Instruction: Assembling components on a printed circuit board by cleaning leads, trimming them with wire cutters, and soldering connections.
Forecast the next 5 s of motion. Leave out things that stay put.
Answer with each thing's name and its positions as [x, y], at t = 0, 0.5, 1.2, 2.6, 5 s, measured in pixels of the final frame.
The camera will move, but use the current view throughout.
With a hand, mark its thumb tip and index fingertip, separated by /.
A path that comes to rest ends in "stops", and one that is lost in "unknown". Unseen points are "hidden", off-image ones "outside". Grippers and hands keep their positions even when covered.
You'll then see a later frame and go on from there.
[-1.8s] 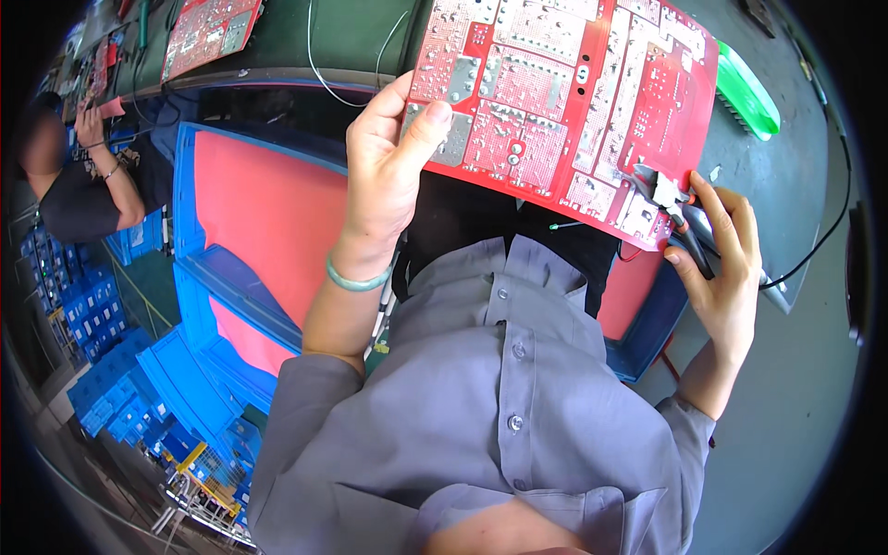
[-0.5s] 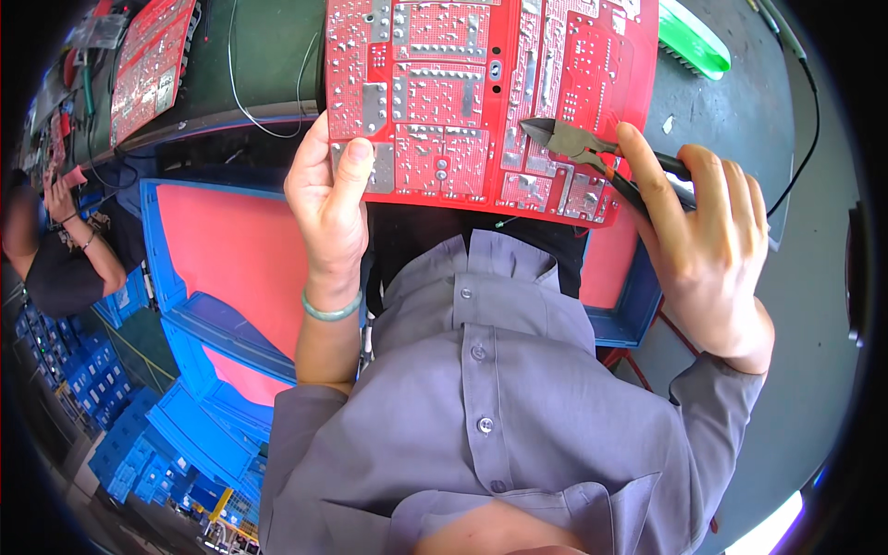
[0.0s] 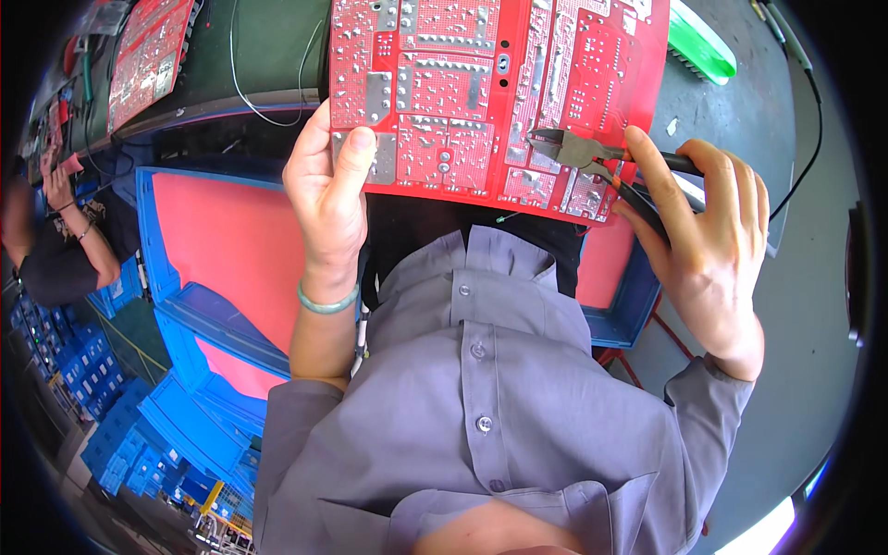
wire cutters: [619, 165] [620, 164] [615, 172] [599, 92] [636, 135]
left hand: [362, 127]/[359, 87] [363, 124]/[360, 84] [365, 124]/[362, 84] [368, 129]/[363, 89] [363, 145]/[355, 105]
right hand: [649, 206]/[639, 135] [647, 199]/[635, 132] [650, 206]/[640, 139] [649, 136]/[622, 57] [657, 184]/[659, 100]

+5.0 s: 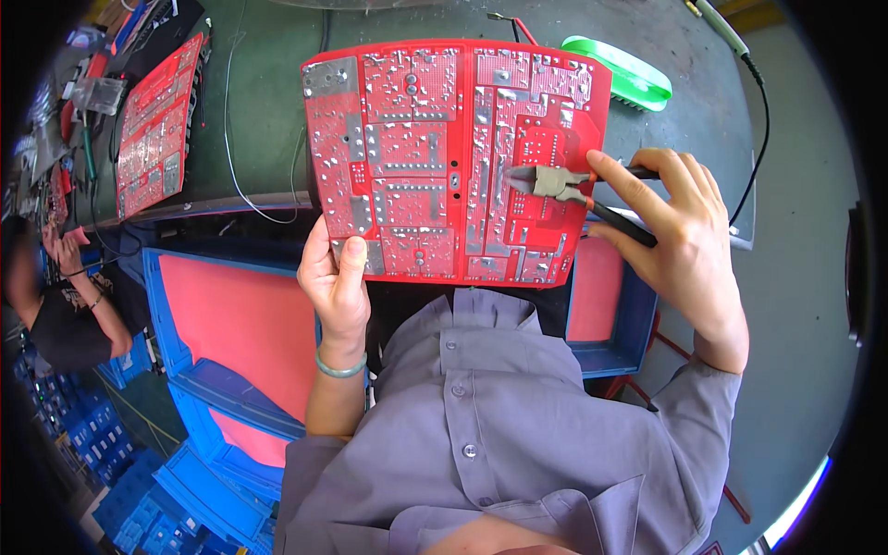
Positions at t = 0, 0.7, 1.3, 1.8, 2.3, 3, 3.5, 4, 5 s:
red circuit board: [455, 164] [452, 160] [443, 172] [435, 183] [441, 178] [442, 180] hidden hidden [446, 179]
wire cutters: [590, 190] [662, 110] [646, 82] stops
soldering iron: [705, 8] [705, 8] [705, 8] [692, 73] [570, 284] [565, 279] [571, 279] stops
left hand: [354, 238]/[343, 201] [356, 238]/[342, 202] [357, 223]/[361, 203] [374, 253]/[364, 227] [394, 264]/[375, 236] [391, 268]/[373, 239] unknown
right hand: [614, 231]/[601, 157] [652, 154]/[663, 90] [700, 11]/outside [753, 160]/[742, 152] [578, 391]/[592, 362] [572, 386]/[589, 362] [588, 406]/[607, 377] [587, 407]/[605, 381] [578, 410]/[597, 385]

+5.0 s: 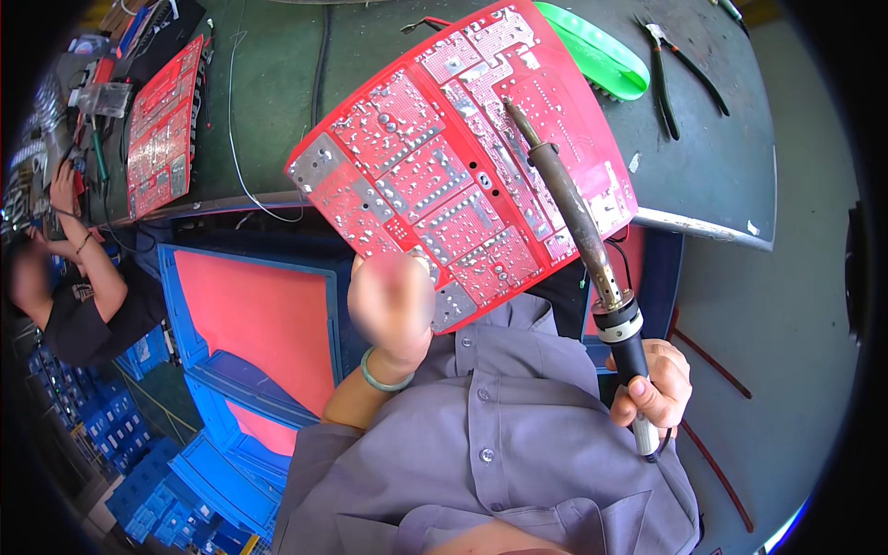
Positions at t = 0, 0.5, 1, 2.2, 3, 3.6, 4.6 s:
right hand: [603, 411]/[625, 386] [602, 411]/[626, 388] [605, 412]/[629, 389] [606, 424]/[630, 399] [607, 426]/[631, 401] [614, 428]/[635, 398] [616, 435]/[639, 399]

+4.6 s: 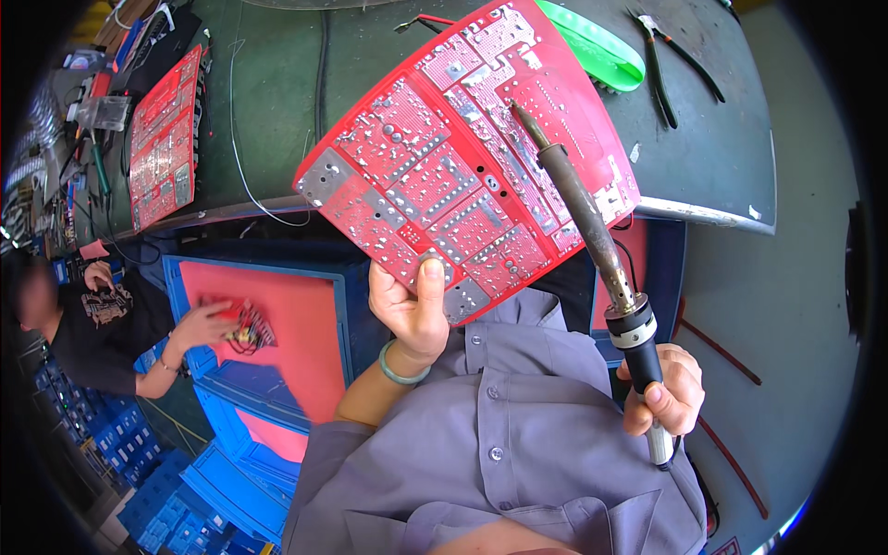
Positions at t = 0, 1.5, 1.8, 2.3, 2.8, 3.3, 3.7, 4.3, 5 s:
red circuit board: [475, 166] [478, 147] [487, 163] [488, 170] [485, 176] [481, 168] [468, 165] [470, 166] [473, 148]
wire cutters: [669, 60] [669, 60] [669, 60] [669, 60] [669, 60] [685, 78] [660, 175] [600, 162] [665, 118]
soldering iron: [615, 282] outside [752, 9] outside [720, 4] stops
left hand: [428, 263]/[406, 230] [371, 194]/[383, 173] [385, 210]/[394, 188] [393, 220]/[395, 197] [393, 237]/[388, 210] [394, 233]/[381, 209] [392, 241]/[381, 220] [399, 243]/[388, 224] [394, 240]/[388, 217]
right hand: [628, 427]/[649, 390] [756, 8]/outside [760, 51]/[755, 37] [735, 5]/outside [678, 88]/[692, 46] [689, 108]/[698, 66] [671, 218]/[668, 143] [622, 227]/[619, 142] [660, 171]/[648, 124]

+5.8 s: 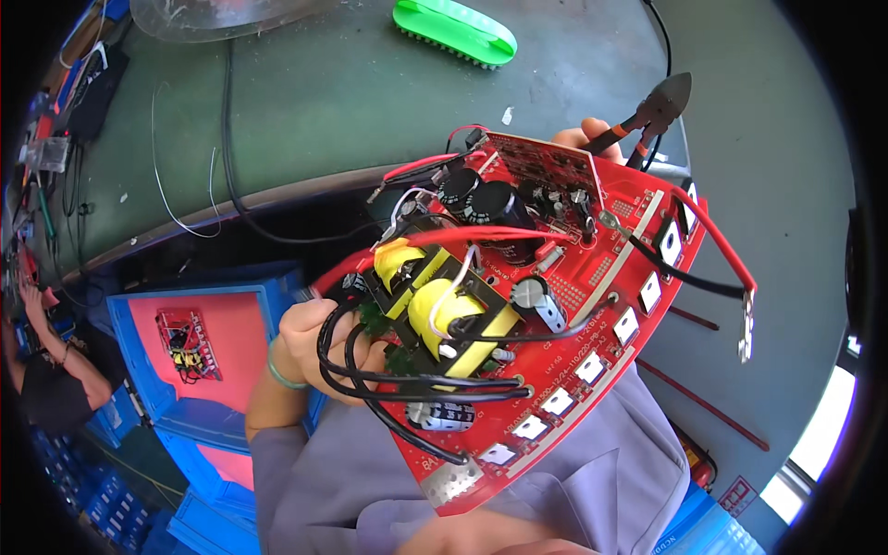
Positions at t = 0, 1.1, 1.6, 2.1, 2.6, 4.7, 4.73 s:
red circuit board: [520, 312] [427, 229] [329, 142] [333, 145] [331, 148] [320, 138] [321, 138]
wire cutters: [635, 136] [547, 9] [506, 42] [448, 90] [451, 94] [514, 19] [514, 19]
left hand: [368, 347]/[367, 341] [294, 290]/[278, 267] [254, 202]/[260, 183] [258, 203]/[261, 186] [267, 210]/[265, 191] [228, 176]/[246, 164] [230, 180]/[247, 165]
right hand: [622, 168]/[575, 113] [547, 98]/[503, 67] [498, 76]/[488, 54] [502, 117]/[450, 50] [495, 125]/[444, 64] [477, 41]/outside [485, 38]/outside

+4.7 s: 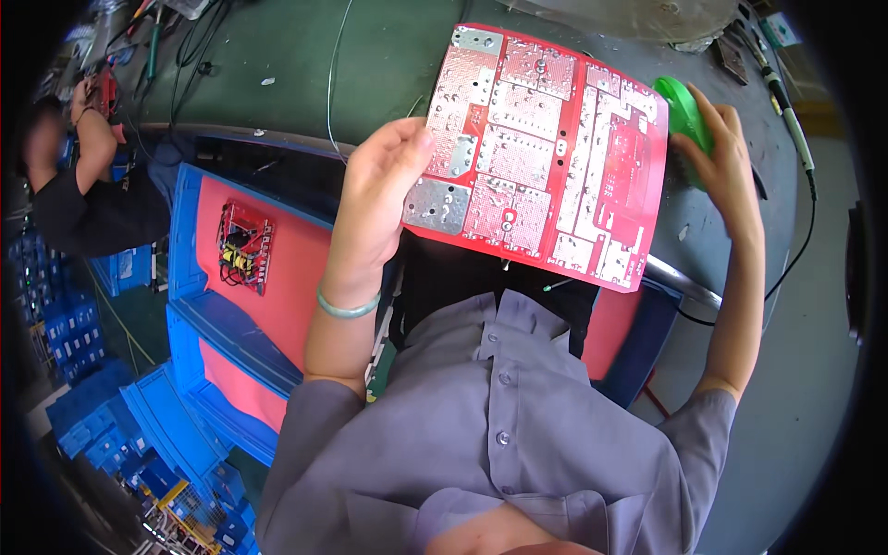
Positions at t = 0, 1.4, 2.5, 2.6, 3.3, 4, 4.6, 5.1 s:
red circuit board: [542, 153] [533, 164] [511, 178] [532, 164] [538, 156] [544, 102] [550, 144] [546, 146]
green cleaning brush: [684, 118] [660, 219] [525, 99] [670, 120] [666, 219] [510, 137] [557, 75] [604, 107]
left hand: [431, 133]/[446, 127] [418, 194]/[420, 143] [409, 192]/[406, 139] [424, 187]/[426, 134] [438, 156]/[457, 125] [453, 150]/[475, 134] [458, 151]/[477, 129] [435, 149]/[459, 120]
right hand: [686, 138]/[695, 95] [650, 255]/[660, 184] [546, 141]/[544, 81] [631, 125]/[642, 69] [649, 247]/[657, 182] [516, 155]/[517, 87] [515, 52]/[542, 23] [590, 154]/[606, 105]

